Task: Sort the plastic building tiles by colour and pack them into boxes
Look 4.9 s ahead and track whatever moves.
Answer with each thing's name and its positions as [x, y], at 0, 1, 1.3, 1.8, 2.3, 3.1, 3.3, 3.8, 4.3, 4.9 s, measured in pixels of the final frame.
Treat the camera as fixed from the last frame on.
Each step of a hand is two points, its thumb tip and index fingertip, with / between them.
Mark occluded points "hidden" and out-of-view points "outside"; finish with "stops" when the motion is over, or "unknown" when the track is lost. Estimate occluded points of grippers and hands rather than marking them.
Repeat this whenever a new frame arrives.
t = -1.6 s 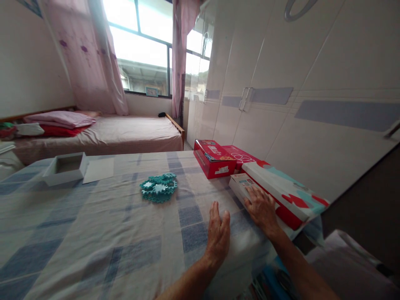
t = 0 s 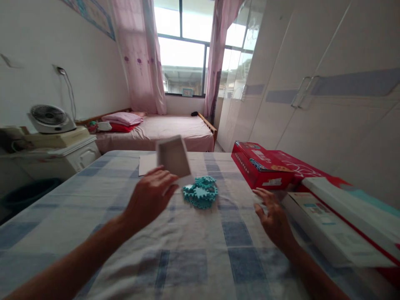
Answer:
open white box: [174, 159] [278, 238] [276, 234] [276, 234] [276, 234] [276, 234] [276, 234] [270, 228] [277, 232] [277, 232]
white card with light bulb picture: [148, 164] [148, 164] [149, 162] [154, 156] [169, 208] [167, 238] stops
large bunch of teal tiles: [201, 192] [201, 192] [201, 192] [196, 190] [210, 192] [289, 230] [287, 238] [270, 226] [269, 230] [269, 233]
left hand: [177, 185]/[178, 183] [164, 174]/[162, 169] [162, 168]/[150, 167] [154, 162]/[156, 154] [150, 192]/[157, 193] [239, 238]/[249, 225] [262, 257]/[271, 231] [257, 261]/[268, 238] [255, 258]/[264, 231] [252, 255]/[261, 229]
right hand: [258, 203]/[254, 192] [281, 219]/[275, 206] [240, 197]/[234, 182] [197, 204]/[194, 182] [210, 189]/[201, 183] [288, 221]/[278, 205] [289, 241]/[281, 211] [286, 234]/[280, 213] [274, 229]/[268, 221] [260, 212]/[253, 207]

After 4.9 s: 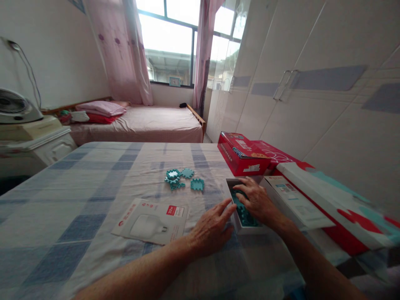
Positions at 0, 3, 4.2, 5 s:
small bunch of teal tiles: [177, 179] [175, 174] [243, 198] [246, 199]
left hand: [229, 228]/[237, 206] [231, 229]/[238, 223] [228, 230]/[236, 217] [227, 230]/[236, 217]
right hand: [238, 193]/[233, 189] [180, 177]/[174, 168] [250, 208]/[244, 207] [259, 198]/[252, 197]

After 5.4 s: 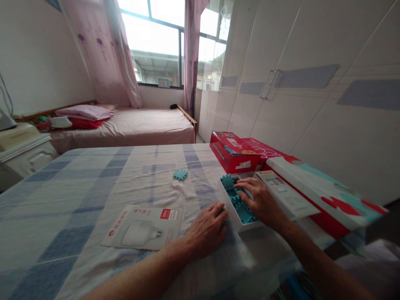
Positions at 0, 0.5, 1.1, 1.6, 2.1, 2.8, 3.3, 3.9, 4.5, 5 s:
single teal gear tile: [180, 174] [180, 174] [180, 174] [178, 174] [216, 159] [232, 192] hidden hidden hidden hidden
right hand: [239, 192]/[234, 188] [236, 182]/[231, 180] [239, 188]/[236, 185] [181, 180]/[182, 173] [213, 165]/[216, 156] [230, 195]/[229, 185] unknown

